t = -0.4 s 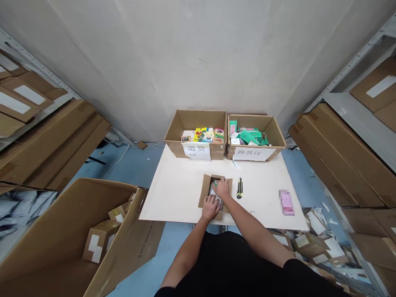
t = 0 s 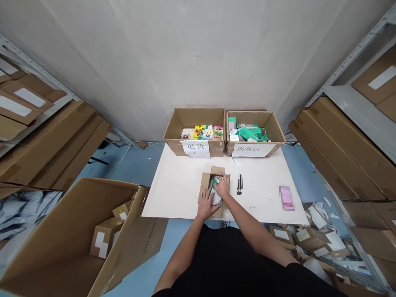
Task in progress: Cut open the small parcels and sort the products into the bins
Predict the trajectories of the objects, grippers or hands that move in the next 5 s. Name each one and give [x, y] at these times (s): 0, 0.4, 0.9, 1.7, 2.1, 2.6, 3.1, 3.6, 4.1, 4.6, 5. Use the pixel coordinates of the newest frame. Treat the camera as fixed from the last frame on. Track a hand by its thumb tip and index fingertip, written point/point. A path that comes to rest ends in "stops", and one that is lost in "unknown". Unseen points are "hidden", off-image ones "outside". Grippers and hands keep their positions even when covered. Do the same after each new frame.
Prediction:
small open cardboard parcel with white padding: [215, 189] [215, 190] [213, 189] [214, 191] [214, 191] [196, 180] [190, 181] stops
green product box: [215, 183] [214, 187] [213, 183] [215, 180] [223, 173] [225, 178] [222, 181] [222, 183] stops
pink tumbler with silver top: hidden hidden hidden hidden hidden hidden hidden [222, 179] [225, 176] [231, 169] [228, 169]
left hand: [219, 204]/[215, 193] [217, 205]/[216, 196] [215, 206]/[213, 202] [220, 204]/[218, 198] [216, 211]/[215, 205] [195, 197]/[198, 197] [214, 182]/[216, 174] [221, 186]/[220, 173] [224, 186]/[221, 175] [218, 167]/[215, 157] [232, 165]/[217, 143]
right hand: [217, 183]/[217, 178] [214, 188]/[215, 179] [214, 184]/[213, 176] [216, 178]/[214, 170] [227, 169]/[226, 160] [227, 176]/[227, 168] [228, 177]/[226, 171] [224, 183]/[224, 178] [223, 175]/[227, 168] [231, 158]/[234, 153] [230, 171]/[230, 152]

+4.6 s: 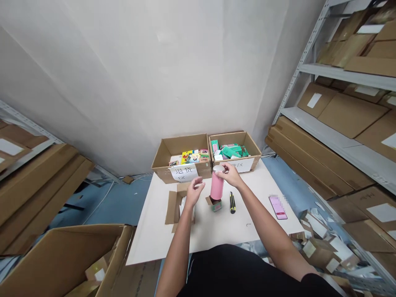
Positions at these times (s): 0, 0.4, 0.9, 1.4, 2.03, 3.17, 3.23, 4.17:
pink tumbler with silver top: [217, 183] [214, 184] [214, 179] [211, 178] [214, 177] [216, 174] [216, 174] [216, 197]
left hand: [207, 185]/[203, 176] [217, 179]/[201, 162] [218, 174]/[198, 158] [216, 173]/[200, 157] [217, 169]/[204, 154] [217, 169]/[209, 160] [217, 169]/[210, 162] [219, 201]/[215, 189]
right hand: [215, 173]/[218, 168] [215, 185]/[214, 168] [214, 189]/[221, 167] [212, 189]/[222, 166] stops

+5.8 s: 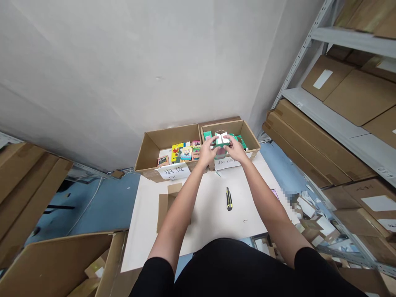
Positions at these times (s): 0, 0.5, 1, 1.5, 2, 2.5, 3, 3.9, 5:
small open cardboard parcel with white padding: [169, 208] [169, 208] [169, 208] [177, 212] [180, 210] [210, 206] outside outside hidden
green product box: [222, 141] [224, 142] [239, 148] stops
left hand: [219, 148]/[219, 138] [214, 141]/[212, 129] [192, 177]/[188, 165] [174, 225]/[175, 215] [176, 233]/[178, 228] [203, 234]/[208, 232] outside outside [166, 285]/[167, 266]

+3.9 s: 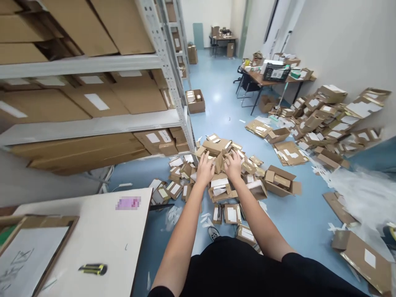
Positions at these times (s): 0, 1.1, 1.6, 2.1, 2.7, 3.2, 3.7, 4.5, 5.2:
left hand: [213, 166]/[216, 158] outside unknown
right hand: [226, 163]/[224, 156] outside unknown

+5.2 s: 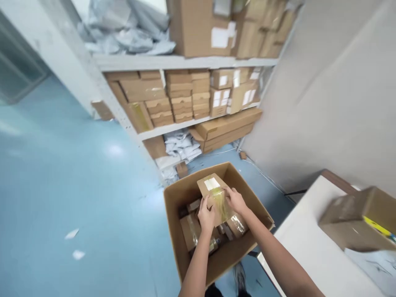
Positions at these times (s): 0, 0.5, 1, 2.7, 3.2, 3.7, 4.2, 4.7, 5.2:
taped cardboard parcel with white label: [215, 198] [314, 233] outside outside outside outside outside outside outside
left hand: [212, 207]/[209, 194] [311, 249]/[311, 227] outside outside outside outside outside outside outside
right hand: [229, 199]/[223, 189] [349, 261]/[342, 241] outside unknown

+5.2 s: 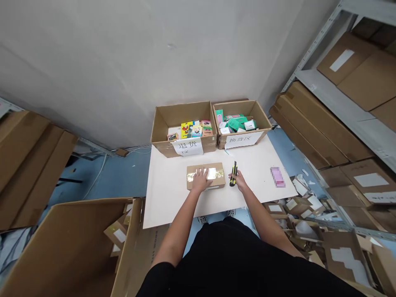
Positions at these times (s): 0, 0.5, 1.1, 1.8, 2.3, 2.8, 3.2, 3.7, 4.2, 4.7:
black and yellow utility knife: [234, 173] [231, 176] [235, 183] [228, 174] [228, 178] [230, 179] [214, 158] [219, 174] [221, 169] [222, 165]
left hand: [211, 181]/[206, 171] [214, 184]/[208, 171] [213, 183]/[207, 172] [213, 183]/[208, 172] [214, 184]/[208, 172] [205, 173]/[202, 166] [196, 181]/[193, 182] [199, 177]/[197, 169] [204, 178]/[200, 170] [205, 178]/[201, 170]
right hand: [231, 170]/[233, 171] [225, 173]/[229, 176] [231, 180]/[233, 184] [226, 174]/[228, 178] [227, 179]/[229, 182] [225, 179]/[230, 182] [209, 160]/[216, 159] [211, 179]/[220, 176] unknown

